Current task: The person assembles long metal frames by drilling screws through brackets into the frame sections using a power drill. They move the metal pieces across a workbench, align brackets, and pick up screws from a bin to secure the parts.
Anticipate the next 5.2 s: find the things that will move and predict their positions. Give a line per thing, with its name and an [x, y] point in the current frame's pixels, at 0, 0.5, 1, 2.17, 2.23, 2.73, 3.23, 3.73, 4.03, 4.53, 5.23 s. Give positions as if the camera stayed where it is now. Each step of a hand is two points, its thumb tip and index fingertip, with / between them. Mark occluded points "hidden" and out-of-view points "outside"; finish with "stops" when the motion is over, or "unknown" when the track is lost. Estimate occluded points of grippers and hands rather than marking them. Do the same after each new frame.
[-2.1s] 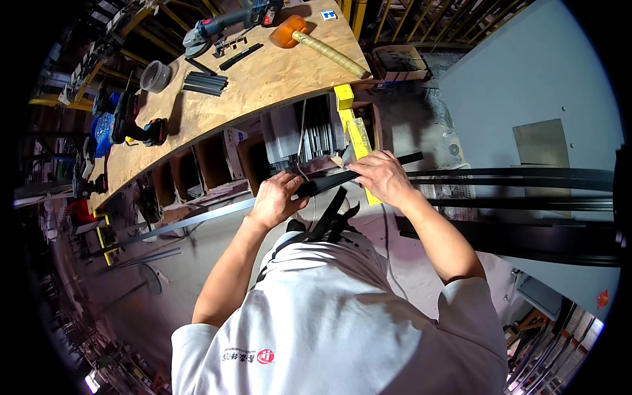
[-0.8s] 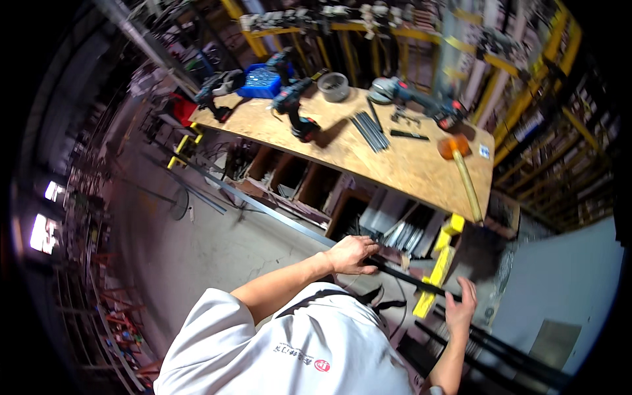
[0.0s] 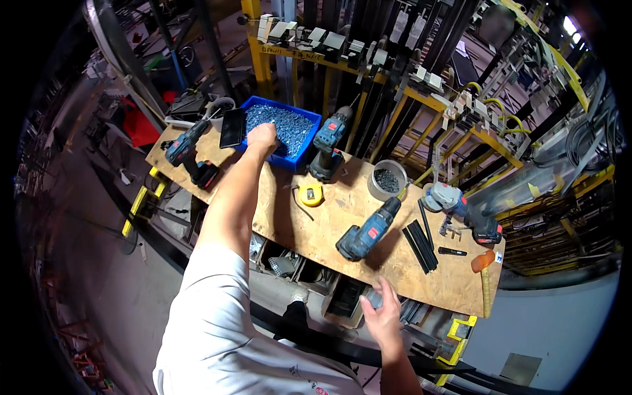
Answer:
blue cordless drill with yellow bit: [369, 233] [370, 236] [386, 298] [380, 364] [380, 364] [373, 368] outside outside outside outside outside
small silver screw: hidden hidden hidden hidden hidden hidden hidden outside outside [433, 386] [451, 366]
left hand: [270, 138]/[268, 136] [274, 131]/[276, 132] [270, 129]/[269, 130] [270, 131]/[271, 131] [271, 131]/[272, 131] [274, 111]/[265, 116] [344, 306]/[345, 314] [385, 394]/outside [409, 394]/outside [437, 379]/[437, 387] [448, 371]/[447, 366]
right hand: [366, 300]/[381, 280] [342, 245]/[358, 232] [350, 304]/[357, 293] [349, 367]/[355, 362] [348, 367]/[354, 362] [339, 367]/[348, 363] outside/[378, 394] outside outside outside outside

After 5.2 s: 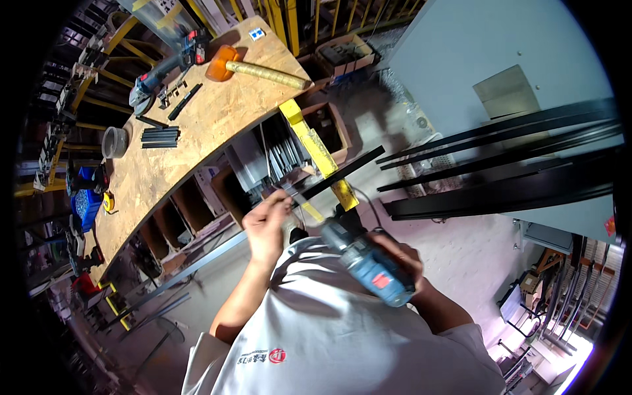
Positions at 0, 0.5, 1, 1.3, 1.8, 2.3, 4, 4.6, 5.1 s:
long black metal frame section: [235, 241] [268, 217] [251, 224] [251, 226] [251, 225] [251, 225] [267, 216] [265, 216] [274, 210]
blue cordless drill with yellow bit: [372, 268] [416, 244] [405, 244] [405, 245] [404, 244] [402, 244] [388, 214] [371, 212] [364, 224]
small silver screw: [288, 190] [360, 173] [345, 185] [342, 185] [341, 184] [340, 185] [332, 181] [323, 177] [330, 175]
left hand: [284, 202]/[286, 194] [328, 195]/[323, 178] [333, 194]/[328, 181] stops
right hand: [368, 280]/[377, 238] [403, 255]/[415, 218] [396, 251]/[404, 218] [394, 252]/[402, 219] [395, 251]/[402, 218] [395, 249]/[402, 219] [391, 233]/[383, 189] [372, 232]/[360, 187] [375, 240]/[361, 195]

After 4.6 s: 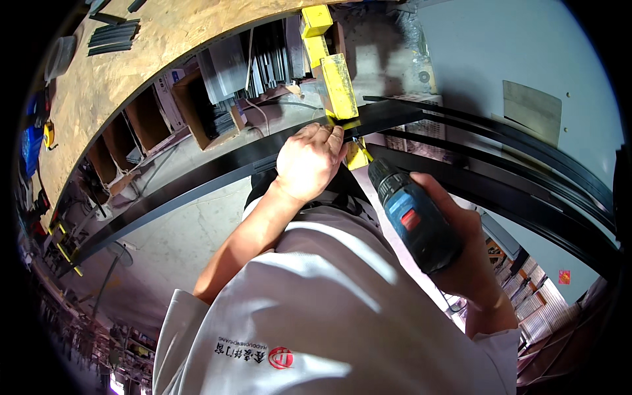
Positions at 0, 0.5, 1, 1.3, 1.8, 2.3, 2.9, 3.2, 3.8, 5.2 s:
long black metal frame section: [242, 161] [246, 171] [248, 181] [248, 182] [249, 184] [251, 189] [234, 170] [195, 175] [162, 194] [162, 194]
blue cordless drill with yellow bit: [415, 219] [399, 228] [399, 231] [399, 233] [399, 231] [400, 222] [438, 240] [454, 220] [396, 199] [153, 266]
short black bracket strip: hidden [265, 166] [266, 162] [266, 163] [267, 163] [270, 162] [294, 146] [306, 139] hidden hidden
left hand: [341, 148]/[341, 128] [339, 149]/[341, 130] [340, 150]/[337, 133] [339, 153]/[340, 133] [339, 154]/[340, 133] [340, 155]/[340, 133] [338, 149]/[335, 131] [274, 166]/[264, 152] [224, 163]/[213, 151] [36, 133]/[36, 133]
right hand: [405, 241]/[412, 180] [404, 250]/[403, 186] [407, 247]/[404, 190] [409, 247]/[403, 191] [407, 250]/[403, 192] [413, 236]/[400, 184] [451, 241]/[439, 182] [451, 235]/[457, 175] [388, 225]/[385, 169] [160, 288]/[146, 241]

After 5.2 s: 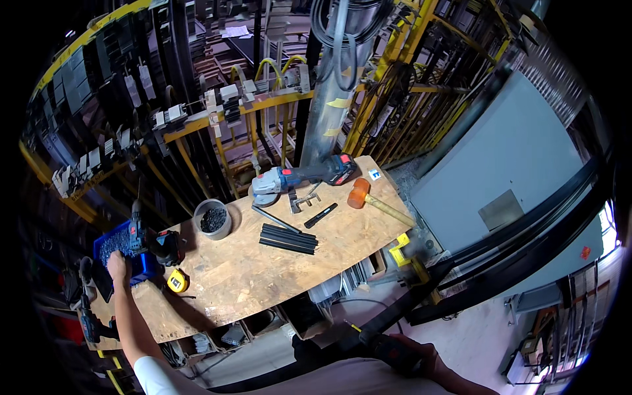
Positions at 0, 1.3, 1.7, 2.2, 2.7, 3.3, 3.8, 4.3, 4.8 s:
long black metal frame section: [291, 372] [291, 372] [291, 372] [291, 372] [326, 344] [333, 347] [338, 346] [340, 347] [349, 351]
blue cordless drill with yellow bit: [393, 351] [463, 343] [475, 342] [470, 343] [465, 336] [454, 331] [452, 325] [450, 320] [447, 329]
small silver screw: hidden [409, 332] [430, 320] [421, 325] [420, 313] [413, 310] [410, 308] stops
left hand: [122, 258]/[121, 258] [404, 329]/[412, 330] [424, 313]/[430, 316] [417, 321]/[424, 324] [399, 319]/[396, 308] [402, 317]/[400, 308] stops
right hand: [391, 368]/[394, 334] [461, 345]/[464, 328] [472, 345]/[477, 324] [469, 346]/[468, 327] [461, 344]/[462, 322] [455, 338]/[452, 314] [452, 336]/[447, 309] [453, 330]/[443, 304] [456, 333]/[441, 312]

